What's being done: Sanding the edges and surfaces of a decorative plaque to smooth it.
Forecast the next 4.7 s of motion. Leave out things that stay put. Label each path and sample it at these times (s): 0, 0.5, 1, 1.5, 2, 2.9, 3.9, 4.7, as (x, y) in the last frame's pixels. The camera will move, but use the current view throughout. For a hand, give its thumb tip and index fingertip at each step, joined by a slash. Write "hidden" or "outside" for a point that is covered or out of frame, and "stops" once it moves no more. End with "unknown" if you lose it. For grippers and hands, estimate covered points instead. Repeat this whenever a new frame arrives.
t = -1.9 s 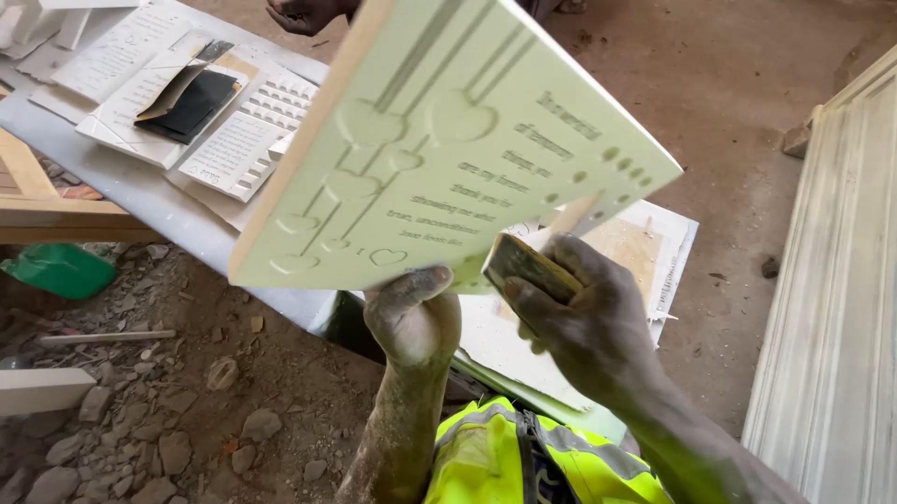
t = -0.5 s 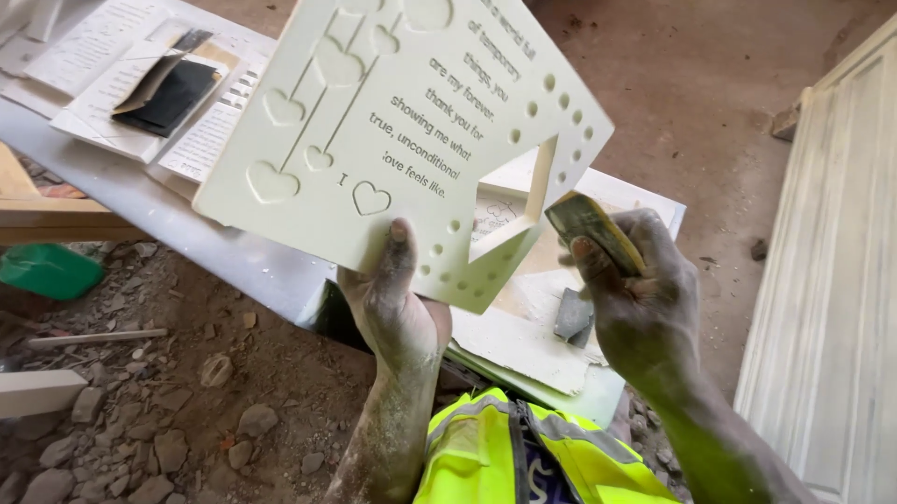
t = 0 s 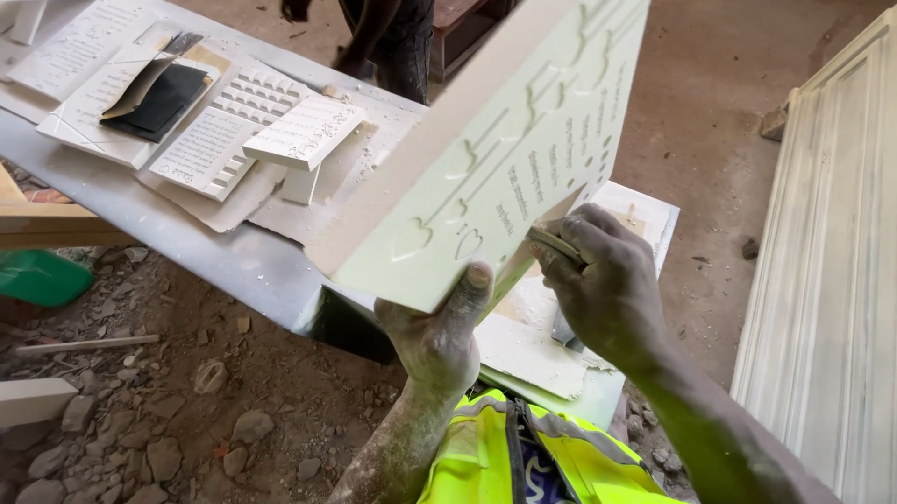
white engraved plaque with hearts and diamond cutout: (512, 168) (516, 169) (509, 170) (498, 168) (471, 169) (517, 197) (545, 197) (542, 201)
folded dark sandpaper: (556, 246) (570, 230) (545, 250) (529, 255) (509, 273) (543, 305) (521, 296) (518, 290)
left hand: (475, 274)/(429, 217) (491, 271)/(455, 223) (479, 268)/(445, 223) (472, 266)/(441, 227) (446, 267)/(418, 237) (491, 245)/(473, 231) (518, 238)/(502, 219) (508, 244)/(495, 216)
right hand: (539, 244)/(539, 237) (559, 224)/(566, 220) (533, 245)/(535, 245) (524, 246)/(523, 242) (525, 286)/(506, 241) (579, 320)/(534, 280) (553, 313)/(519, 277) (539, 303)/(520, 266)

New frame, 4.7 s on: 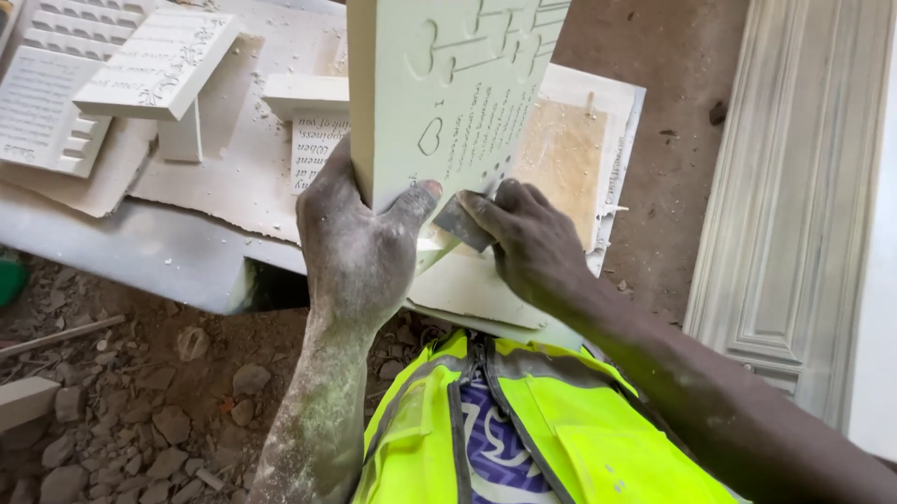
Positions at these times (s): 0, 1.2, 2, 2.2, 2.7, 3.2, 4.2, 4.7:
white engraved plaque with hearts and diamond cutout: (462, 119) (460, 120) (445, 116) (433, 124) stops
folded dark sandpaper: (467, 221) (476, 228) (521, 228) (551, 216) (473, 223) (476, 225) (548, 241) (468, 234)
left hand: (427, 187)/(407, 150) (426, 184)/(411, 147) (420, 176)/(401, 133) (415, 180)/(395, 139) (414, 189)/(394, 148) (420, 188)/(398, 134) (412, 195)/(394, 158) (415, 195)/(394, 154)
right hand: (493, 232)/(465, 193) (512, 244)/(473, 195) (550, 248)/(518, 204) (551, 223)/(539, 191) (504, 243)/(465, 200) (512, 240)/(471, 194) (569, 247)/(550, 210) (498, 245)/(468, 208)

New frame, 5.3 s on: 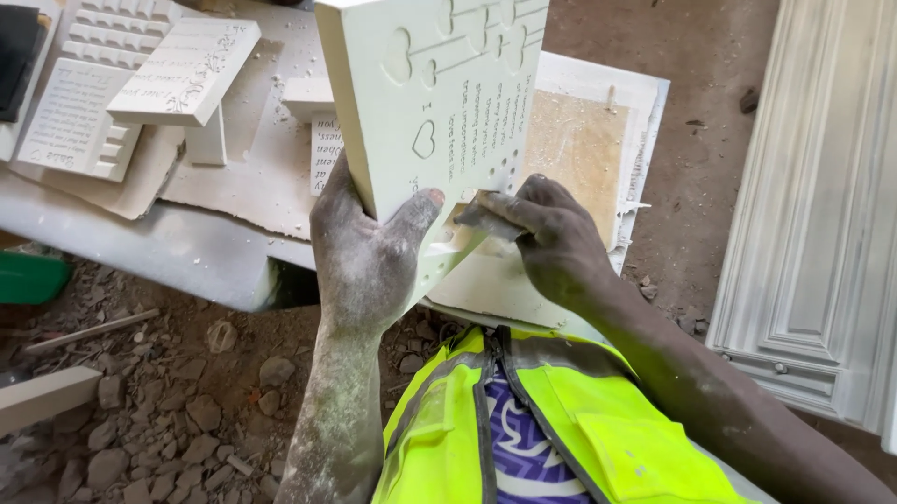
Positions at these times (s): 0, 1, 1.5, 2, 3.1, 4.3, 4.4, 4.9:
white engraved plaque with hearts and diamond cutout: (448, 133) (434, 136) (421, 165) (457, 189) (457, 176) (462, 184) (468, 184) (455, 180)
folded dark sandpaper: (491, 220) (587, 210) (522, 245) (498, 259) (509, 241) (504, 225) (508, 225) (505, 275)
left hand: (430, 196)/(409, 152) (424, 197)/(399, 148) (424, 231)/(383, 194) (450, 252)/(415, 217) (446, 254)/(411, 226) (446, 258)/(424, 230) (448, 256)/(429, 236) (437, 254)/(423, 233)
right hand: (509, 229)/(485, 196) (588, 191)/(585, 183) (502, 228)/(508, 227) (478, 244)/(483, 241) (497, 219)/(499, 227) (483, 224)/(504, 237) (483, 232)/(494, 230) (489, 300)/(461, 255)

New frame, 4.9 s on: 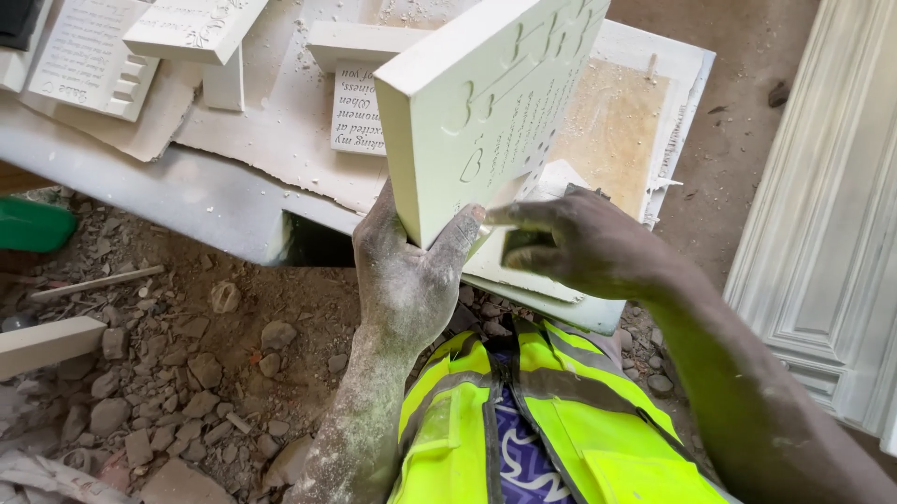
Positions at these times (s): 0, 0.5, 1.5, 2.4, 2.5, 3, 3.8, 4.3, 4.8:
white engraved plaque with hearts and diamond cutout: (493, 129) (490, 125) (509, 107) (522, 101) (496, 97) (430, 97) (402, 158) (430, 169) (440, 172)
folded dark sandpaper: (530, 241) (563, 233) hidden (515, 201) (549, 191) (537, 211) (634, 232) (570, 197) (567, 200)
left hand: (469, 207)/(454, 185) (466, 204)/(449, 182) (481, 188)/(460, 165) (489, 186)/(471, 158) (472, 188)/(450, 165) (433, 158)/(399, 127) (376, 227)/(340, 175) (425, 250)/(387, 194) (437, 254)/(395, 202)
right hand: (512, 265)/(485, 218) (548, 259)/(540, 202) (494, 201)/(519, 236) (509, 200)/(521, 226) (524, 199)/(535, 196) (525, 232)/(512, 169) (603, 221)/(611, 216) (536, 193)/(539, 186) (537, 192)/(537, 188)

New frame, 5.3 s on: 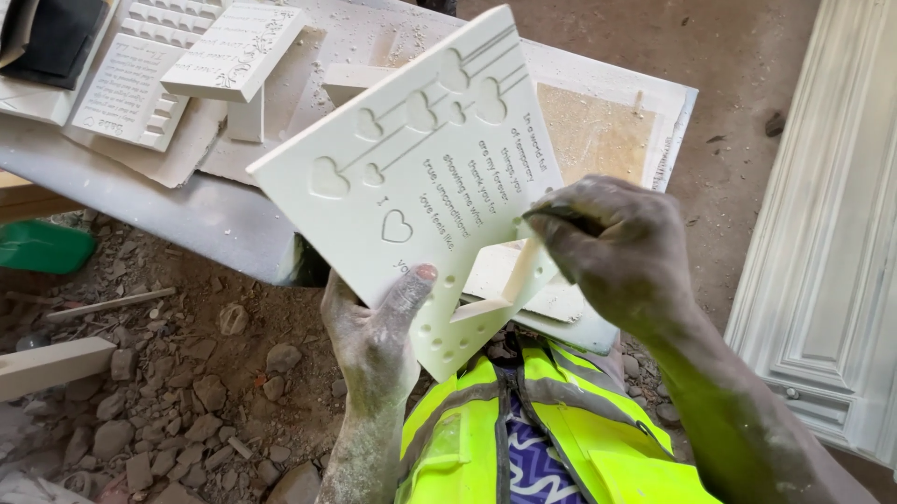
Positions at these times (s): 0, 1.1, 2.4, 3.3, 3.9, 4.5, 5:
white engraved plaque with hearts and diamond cutout: (432, 193) (426, 192) (426, 187) (413, 185) (363, 191) (372, 189) (379, 192)
folded dark sandpaper: (563, 217) (595, 204) (483, 265) (455, 314) (480, 322) (462, 343) (447, 340)
left hand: (431, 272)/(384, 216) (421, 272)/(372, 211) (417, 254)/(393, 219) (404, 251)/(390, 216) (329, 245)/(315, 202) (348, 246)/(330, 205) (359, 250)/(344, 214)
right hand: (537, 217)/(539, 227) (572, 199)/(571, 202) (451, 265)/(456, 265) (431, 309)/(418, 302) (446, 342)/(447, 322) (440, 355)/(435, 347) (420, 338)/(419, 332)

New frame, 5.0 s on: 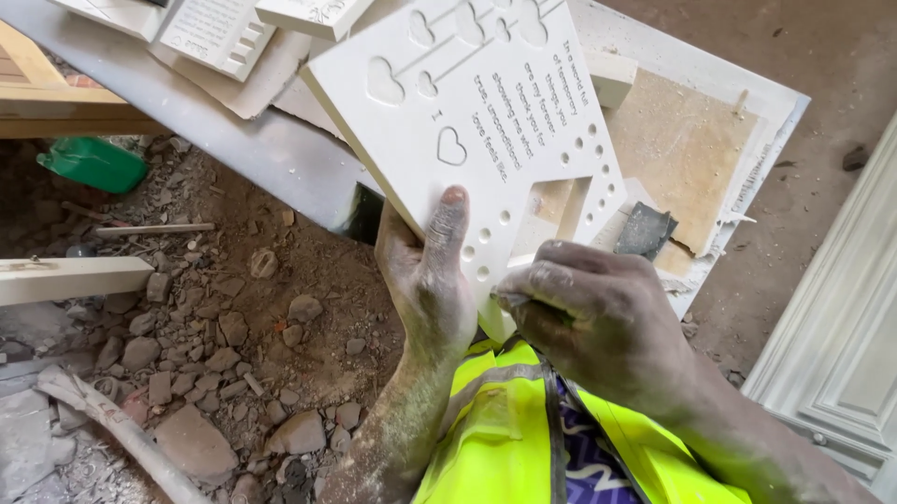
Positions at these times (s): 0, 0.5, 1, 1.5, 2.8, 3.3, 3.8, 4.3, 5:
white engraved plaque with hearts and diamond cutout: (484, 137) (454, 136) (489, 147) (502, 160) (451, 144) (495, 209) (502, 224) stops
folded dark sandpaper: (526, 301) (649, 257) (632, 187) (634, 190) (685, 221) (666, 216) (680, 204) (663, 203) (663, 201)
left hand: (456, 192)/(438, 157) (404, 201)/(387, 174) (450, 220)/(421, 163) (468, 234)/(444, 183) (395, 209)/(381, 171) (414, 229)/(428, 186) (423, 240)/(442, 197) (420, 240)/(439, 193) (418, 237)/(440, 190)
right hand: (498, 294)/(498, 288) (616, 245)/(625, 223) (599, 181)/(610, 169) (599, 181)/(606, 176) (650, 199)/(672, 215) (655, 189)/(643, 189) (674, 178)/(666, 181) (634, 202)/(651, 178) (639, 202)/(652, 177)

